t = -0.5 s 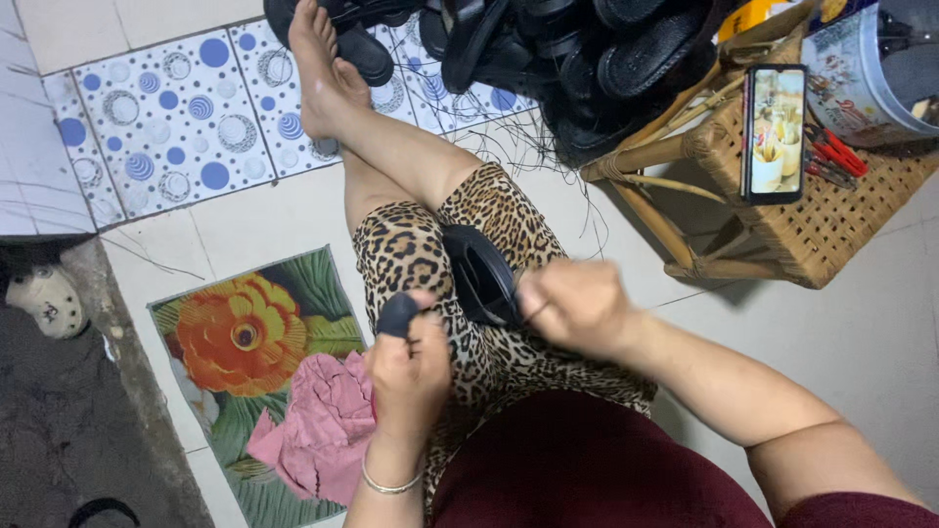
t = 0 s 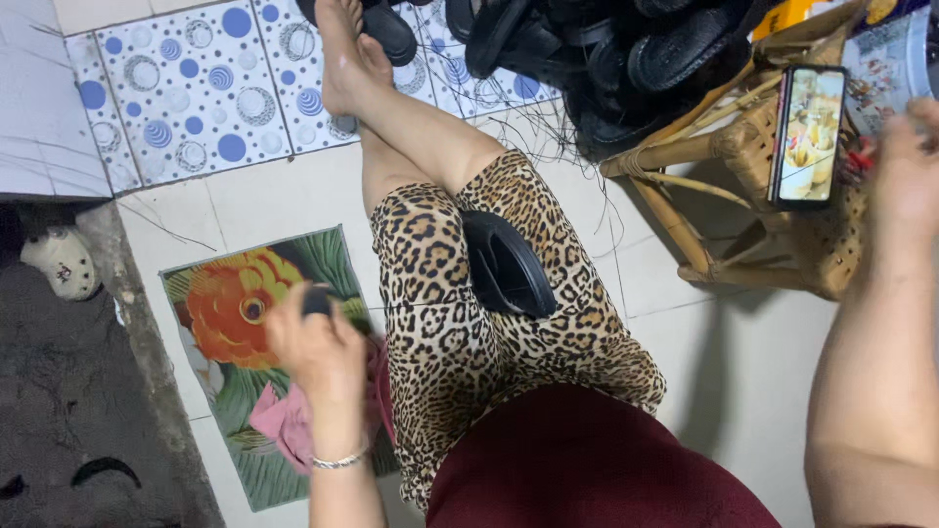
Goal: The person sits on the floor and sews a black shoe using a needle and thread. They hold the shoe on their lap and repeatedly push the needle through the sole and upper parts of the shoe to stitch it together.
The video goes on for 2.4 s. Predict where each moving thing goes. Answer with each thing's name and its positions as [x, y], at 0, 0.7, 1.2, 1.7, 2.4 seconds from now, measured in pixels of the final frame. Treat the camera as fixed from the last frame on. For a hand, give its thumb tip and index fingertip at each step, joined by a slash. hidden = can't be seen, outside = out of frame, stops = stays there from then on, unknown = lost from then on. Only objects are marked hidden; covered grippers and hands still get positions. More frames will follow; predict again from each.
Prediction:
stitching needle with handle: [924, 139] [577, 274] [576, 263] [607, 218] [555, 281]
black sewing thread: [504, 302] [522, 296] [485, 298] [445, 301] [395, 317]
left hand: [336, 311]/[331, 301] [509, 291]/[485, 326] [508, 276]/[493, 308] [360, 322]/[369, 327] [528, 306]/[484, 251]
right hand: [886, 124]/[899, 111] [534, 281]/[559, 294] [538, 262]/[562, 280] [588, 242]/[578, 187] [589, 290]/[535, 278]

